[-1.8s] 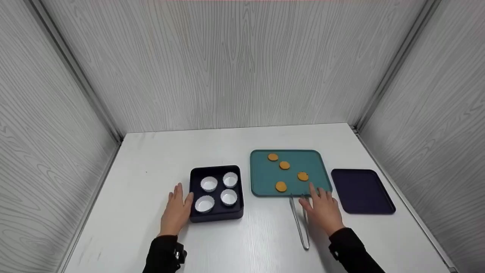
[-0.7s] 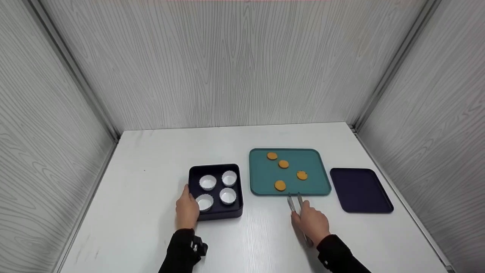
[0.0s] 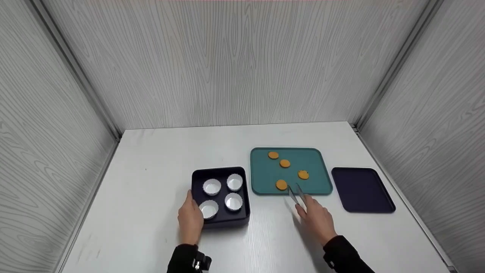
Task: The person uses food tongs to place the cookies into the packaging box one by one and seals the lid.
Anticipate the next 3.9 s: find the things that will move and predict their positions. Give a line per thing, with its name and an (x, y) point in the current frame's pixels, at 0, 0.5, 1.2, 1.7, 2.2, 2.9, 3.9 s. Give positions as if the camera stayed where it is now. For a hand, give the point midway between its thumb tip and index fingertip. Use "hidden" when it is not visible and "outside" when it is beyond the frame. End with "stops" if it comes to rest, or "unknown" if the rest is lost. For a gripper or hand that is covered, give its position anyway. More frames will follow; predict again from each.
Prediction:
dark square box with foil cups: (221, 197) (233, 212) (242, 220) stops
metal food tongs: (301, 202) (303, 195) (297, 190) (295, 188) (294, 188) (292, 189) (288, 188)
left hand: (189, 191) (200, 204) (209, 213) (211, 215) (211, 214) (211, 203) (211, 204)
right hand: (297, 199) (300, 190) (294, 187) (291, 185) (289, 185) (286, 188) (283, 185)

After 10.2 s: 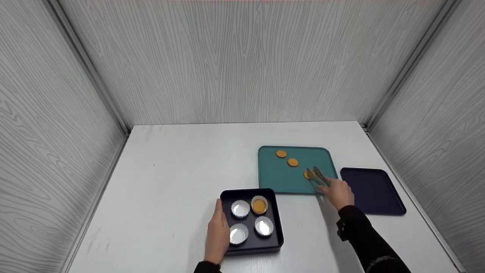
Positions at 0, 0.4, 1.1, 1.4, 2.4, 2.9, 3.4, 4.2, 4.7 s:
metal food tongs: (321, 180) (320, 181) (315, 186) (312, 188) (305, 188) (301, 186) (300, 186) (298, 187) (295, 187)
round orange cookie: (308, 174) (307, 175) (299, 179) (296, 181) (285, 180) stops
right hand: (317, 178) (317, 178) (311, 183) (308, 186) (303, 185) (297, 182) (297, 183) (294, 184) (292, 184)

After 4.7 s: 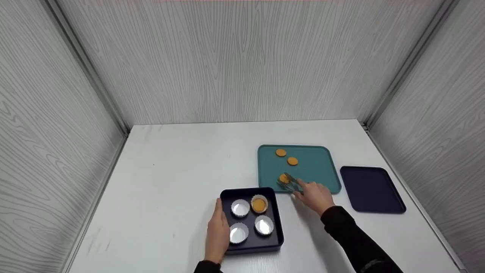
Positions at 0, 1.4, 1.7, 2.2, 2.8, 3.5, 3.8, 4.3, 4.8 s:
metal food tongs: (295, 186) (303, 178) (302, 175) (286, 180) (260, 201) (253, 209) stops
round orange cookie: (284, 178) (294, 170) (292, 165) (273, 170) (247, 195) (241, 204) stops
right hand: (292, 183) (301, 178) (299, 175) (285, 181) (260, 198) (255, 206) stops

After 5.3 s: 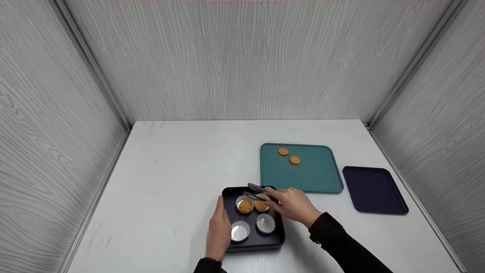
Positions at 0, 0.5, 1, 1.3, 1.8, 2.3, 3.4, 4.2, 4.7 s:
metal food tongs: (264, 196) (284, 180) (302, 171) (308, 169) (310, 165) (306, 165) (302, 166) (298, 166) (297, 165)
right hand: (262, 193) (282, 178) (300, 169) (305, 167) (304, 164) (302, 167) (299, 169) (294, 165) (294, 165)

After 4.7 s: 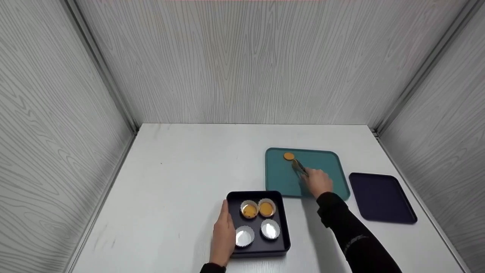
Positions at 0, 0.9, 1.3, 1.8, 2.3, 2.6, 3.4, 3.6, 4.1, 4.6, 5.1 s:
metal food tongs: (303, 171) (301, 172) (298, 177) (292, 194) (289, 208) (287, 215) (285, 224) (284, 225) (283, 226) (282, 225) (283, 219)
round orange cookie: (296, 165) (291, 163) (284, 168) (275, 187) (270, 206) (269, 214) (270, 227) (270, 229) (270, 235) stops
right hand: (299, 170) (299, 175) (295, 180) (291, 195) (293, 212) (291, 217) (291, 225) (291, 226) (289, 227) (288, 226) (288, 221)

